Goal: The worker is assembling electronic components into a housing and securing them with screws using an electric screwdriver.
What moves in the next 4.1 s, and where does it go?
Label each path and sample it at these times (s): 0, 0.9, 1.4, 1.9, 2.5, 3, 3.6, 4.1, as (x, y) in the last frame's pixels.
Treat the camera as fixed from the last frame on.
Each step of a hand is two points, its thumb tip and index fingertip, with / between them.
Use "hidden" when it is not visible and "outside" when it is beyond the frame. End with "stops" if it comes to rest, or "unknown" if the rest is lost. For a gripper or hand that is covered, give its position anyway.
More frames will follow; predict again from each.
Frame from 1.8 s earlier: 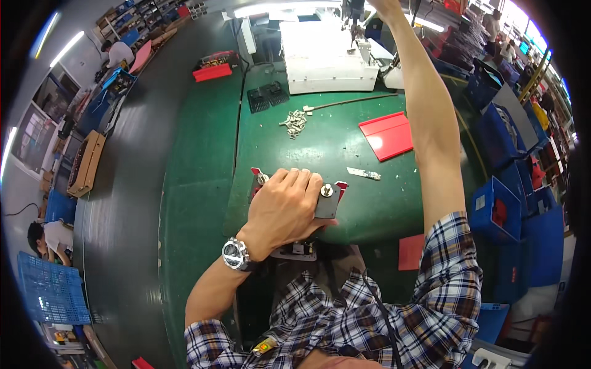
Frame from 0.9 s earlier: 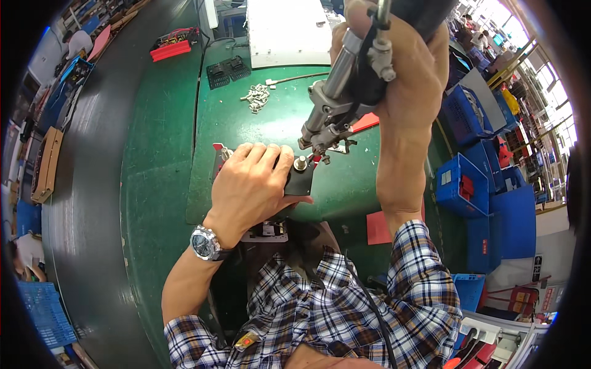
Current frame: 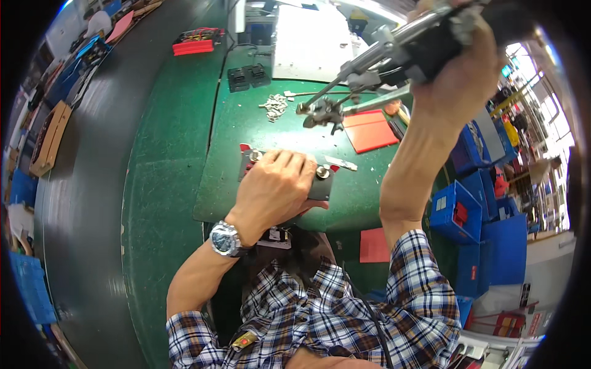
electric screwdriver: (416, 57) (263, 64) (366, 15) stops
red inverter housing: (288, 179) (284, 179) (280, 176) (283, 180) (267, 137) (289, 163) (294, 172) (294, 179)
black socket faceplate: hidden hidden hidden (290, 130) (292, 81) (284, 127) (284, 141) (289, 144)
small metal blade: (341, 163) (341, 163) (341, 163) (341, 163) (329, 159) (344, 146) hidden hidden
left hand: (325, 205)/(305, 162) (322, 188)/(309, 161) (314, 198)/(296, 151) (225, 214)/(241, 193) (233, 105)/(230, 90) (271, 175)/(263, 156) (279, 196)/(272, 178) (280, 207)/(275, 189)
right hand: (459, 3)/outside (257, 9)/outside (356, 123)/(362, 86) (303, 168)/(298, 153) (337, 165)/(338, 155) (353, 156)/(347, 147) (344, 177)/(339, 169) (350, 180)/(337, 177)

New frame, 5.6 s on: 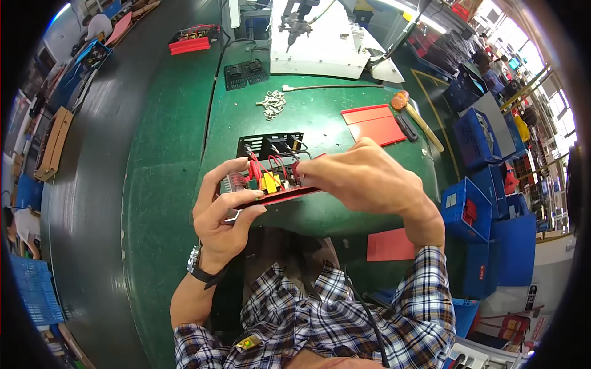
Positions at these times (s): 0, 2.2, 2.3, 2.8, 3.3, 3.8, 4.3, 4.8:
red inverter housing: (274, 183) (287, 189) (286, 190) (288, 192) (289, 187) (288, 190) (285, 184) (286, 177)
black socket faceplate: (271, 146) (284, 156) (286, 158) (284, 164) (284, 170) (285, 177) (285, 174) (285, 170)
left hand: (267, 207)/(259, 192) (275, 201)/(219, 139) (275, 202)/(221, 139) (276, 199)/(227, 138) (274, 204)/(236, 150) (273, 210)/(254, 168) (271, 211)/(263, 170) (271, 207)/(270, 159)
right hand: (313, 184)/(305, 170) (317, 176)/(288, 126) (320, 181)/(288, 129) (321, 189)/(289, 133) (320, 192)/(286, 138) (322, 196)/(286, 142) (320, 196)/(291, 140) (318, 194)/(289, 136)

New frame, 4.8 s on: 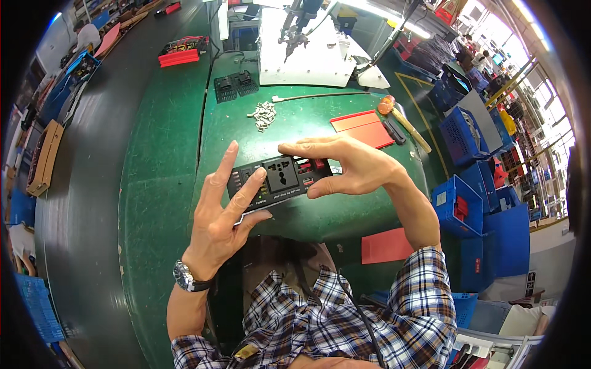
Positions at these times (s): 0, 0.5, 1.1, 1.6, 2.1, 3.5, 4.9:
black socket faceplate: (279, 180) (272, 164) (270, 160) (286, 172) (286, 175) (284, 176) (277, 163)
left hand: (268, 217)/(265, 171) (263, 199)/(248, 155) (257, 191)/(241, 156) (284, 204)/(261, 163) (286, 209)/(262, 158) (285, 212)/(255, 159) (267, 190)/(261, 158)
right hand: (311, 201)/(281, 147) (302, 185)/(286, 117) (293, 171)/(276, 117) (340, 170)/(314, 117) (309, 200)/(297, 145) (308, 198)/(292, 145) (304, 185)/(283, 134)

